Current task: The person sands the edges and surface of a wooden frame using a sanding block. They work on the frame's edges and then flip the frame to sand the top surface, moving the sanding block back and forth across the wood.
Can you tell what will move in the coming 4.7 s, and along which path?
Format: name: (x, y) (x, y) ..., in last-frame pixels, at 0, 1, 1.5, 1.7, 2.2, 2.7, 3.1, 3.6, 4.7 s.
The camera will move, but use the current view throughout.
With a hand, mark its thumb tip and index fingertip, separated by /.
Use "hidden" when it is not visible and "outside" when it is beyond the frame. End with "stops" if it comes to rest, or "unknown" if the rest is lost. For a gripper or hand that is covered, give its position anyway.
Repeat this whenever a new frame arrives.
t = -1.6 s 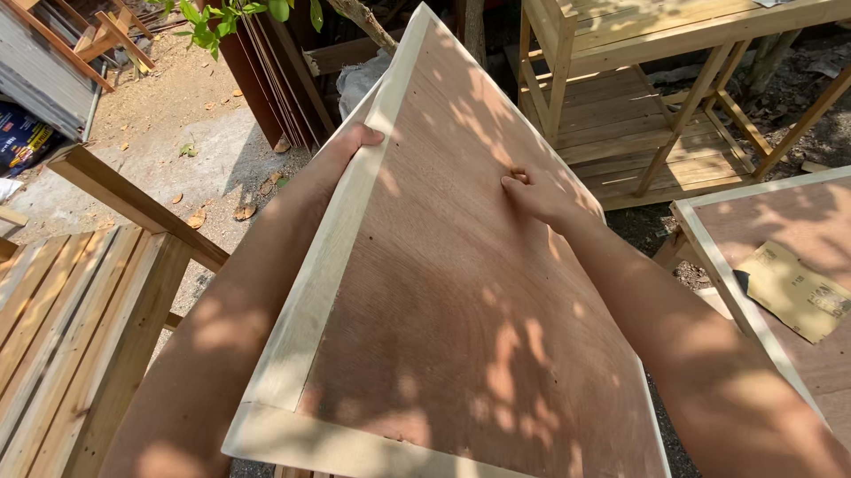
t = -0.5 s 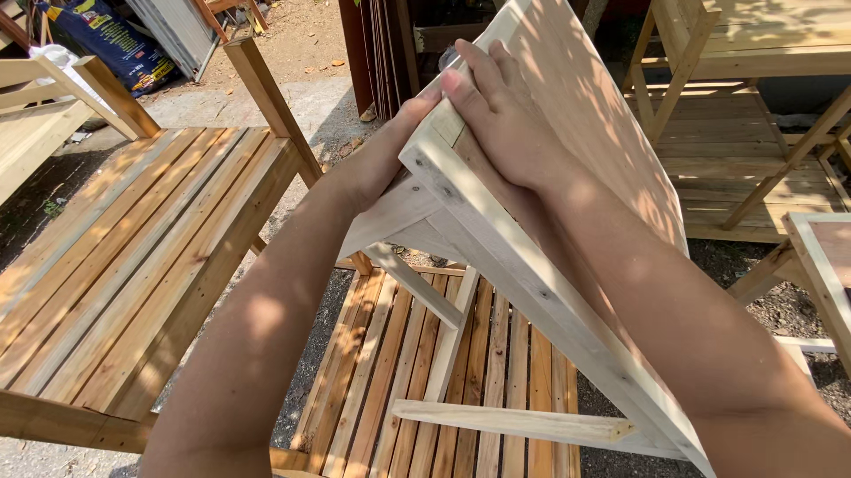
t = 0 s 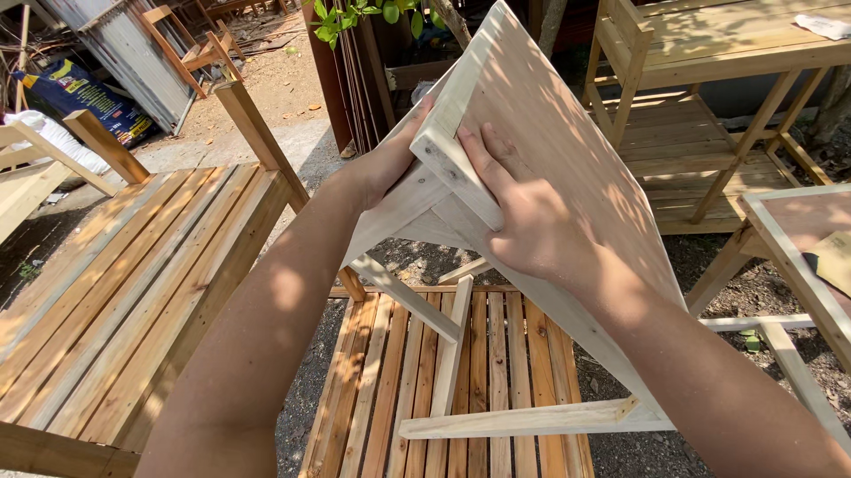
white-framed wooden table with plywood top: (545, 199) (528, 155) (504, 159) (489, 154) (468, 146) (451, 137) (423, 160) (418, 174) (391, 214)
left hand: (427, 97)/(456, 129) (338, 101)/(357, 113) (276, 114)/(300, 122) (371, 175)/(343, 193) (340, 163)/(375, 169) (296, 160)/(334, 160) (243, 202)/(290, 197) (245, 235)/(290, 211) (188, 319)/(247, 284)
right hand: (492, 230)/(467, 123) (422, 161)/(382, 78) (488, 199)/(442, 140) (448, 198)/(409, 143) (550, 189)/(560, 173) (609, 198)/(641, 195) (587, 217)/(612, 206) (633, 251)/(648, 229) (633, 319)/(649, 363)

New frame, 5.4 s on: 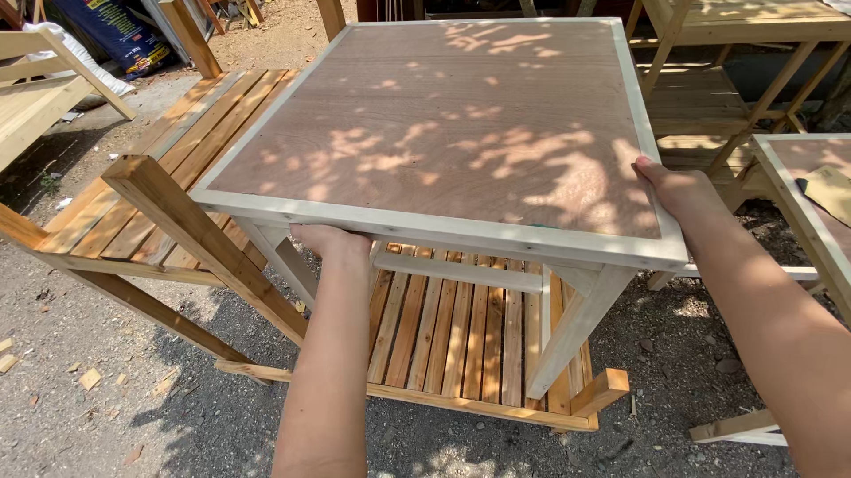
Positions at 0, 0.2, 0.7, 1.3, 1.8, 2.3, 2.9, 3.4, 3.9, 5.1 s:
white-framed wooden table with plywood top: (452, 126) (444, 113) (448, 124) (450, 121) (427, 133) stops
tan and black sandpaper sheet: (828, 193) (828, 193) (828, 193) (828, 193) (828, 193) (828, 193) (829, 200) (736, 72) (621, 133) (671, 185)
left hand: (293, 218)/(320, 191) (301, 207)/(323, 182) (347, 235)/(360, 201) (457, 195)/(425, 170) (700, 192)/(671, 152) (781, 222)/(760, 188) (731, 215)/(713, 188) (727, 84)/(724, 44) (550, 174)/(524, 152) (571, 158)/(554, 133)
right hand: (638, 166)/(633, 192) (632, 169)/(634, 194) (649, 167)/(657, 193) (601, 193)/(607, 166) (728, 172)/(739, 140) (795, 208)/(801, 186) (767, 200)/(772, 183) (714, 118)/(719, 87) (601, 150)/(600, 122) (620, 191)/(613, 162)

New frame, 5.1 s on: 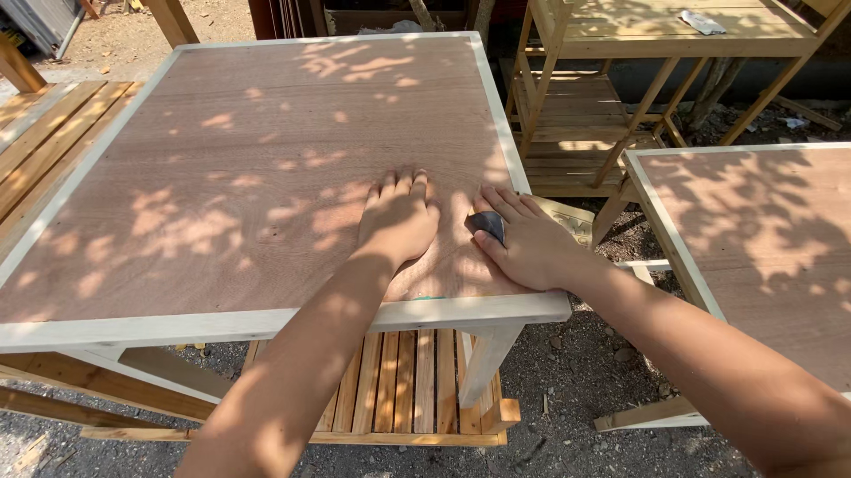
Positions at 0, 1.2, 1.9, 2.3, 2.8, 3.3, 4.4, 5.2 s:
tan and black sandpaper sheet: (529, 226) (508, 177) (510, 161) (535, 253) (508, 234) (490, 188) (461, 262) (475, 237)
left hand: (433, 199)/(419, 170) (423, 192)/(414, 169) (434, 213)/(427, 182) (433, 210)/(425, 177) (424, 198)/(417, 170) (395, 224)/(391, 192) (369, 225)/(362, 190) (374, 224)/(368, 188)
right hand: (481, 235)/(479, 199) (446, 185)/(456, 160) (462, 165)/(474, 143) (473, 263)/(474, 224) (444, 248)/(452, 209) (419, 184)/(436, 155) (405, 281)/(410, 240) (414, 240)/(419, 203)

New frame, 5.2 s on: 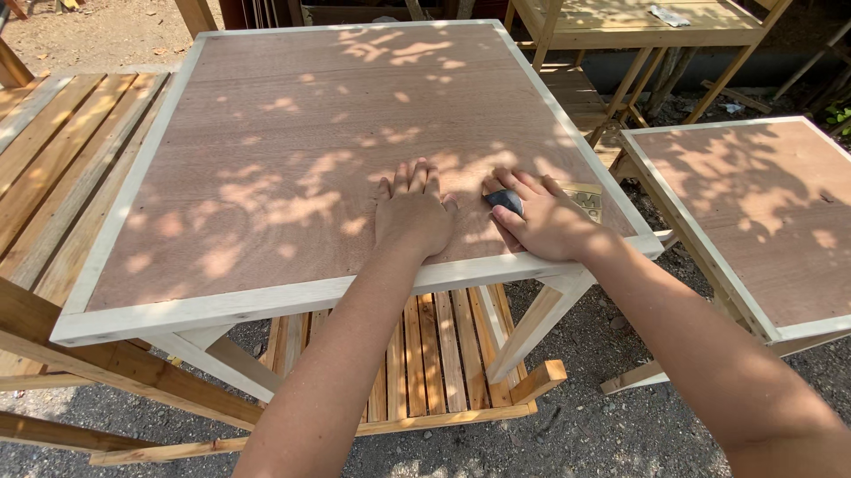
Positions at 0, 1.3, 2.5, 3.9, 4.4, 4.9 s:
tan and black sandpaper sheet: (545, 204) (575, 188) (495, 151) (487, 170) (497, 180) (526, 222)
left hand: (451, 198)/(435, 167) (439, 189)/(429, 164) (432, 186)/(422, 163) (421, 210)/(409, 180) stops
right hand: (493, 210)/(486, 177) (527, 185)/(532, 174) (449, 164)/(450, 138) (424, 174)/(433, 151) (440, 178)/(443, 150) (469, 229)/(464, 196)

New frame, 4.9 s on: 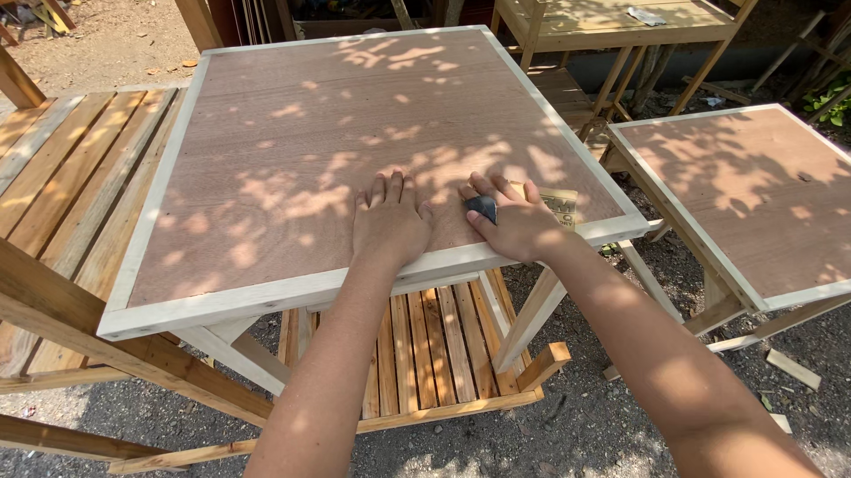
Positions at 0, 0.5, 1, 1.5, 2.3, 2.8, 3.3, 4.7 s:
tan and black sandpaper sheet: (524, 207) (550, 217) (562, 202) (548, 182) (491, 225) (457, 177) (456, 159) (445, 172)
left hand: (425, 203)/(409, 176) (425, 204)/(408, 176) (424, 203)/(407, 178) (428, 202)/(409, 176) (407, 206)/(394, 180) (400, 206)/(388, 180) (402, 207)/(390, 179) (383, 215)/(371, 187)
right hand: (472, 217)/(465, 187) (508, 231)/(501, 201) (525, 213)/(519, 196) (513, 197)/(514, 169) (445, 248)/(440, 211) (405, 186)/(407, 157) (399, 164)/(405, 136) (392, 178)/(392, 151)

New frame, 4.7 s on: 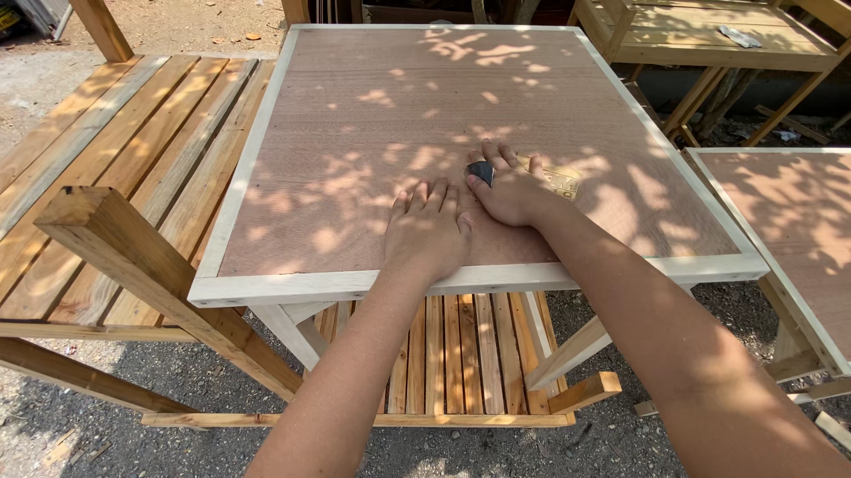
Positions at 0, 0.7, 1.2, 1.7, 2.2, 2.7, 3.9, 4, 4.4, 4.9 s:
tan and black sandpaper sheet: (527, 178) (516, 190) (536, 248) (520, 188) (506, 155) (534, 232) (481, 198) (487, 231) (470, 150) (484, 231)
left hand: (463, 215)/(450, 183) (447, 215)/(435, 185) (446, 217)/(436, 185) (443, 214)/(435, 183) (446, 214)/(437, 182) (443, 216)/(433, 184) (404, 216)/(399, 185) (393, 218)/(390, 185) (383, 218)/(380, 187) (387, 221)/(379, 186)
right hand: (470, 177)/(472, 149) (457, 187)/(462, 158) (479, 261)/(480, 218) (464, 190)/(471, 165) (450, 151)/(455, 132) (477, 236)/(477, 200) (429, 213)/(429, 185) (440, 252)/(435, 222) (417, 150)/(428, 133) (434, 239)/(432, 205)

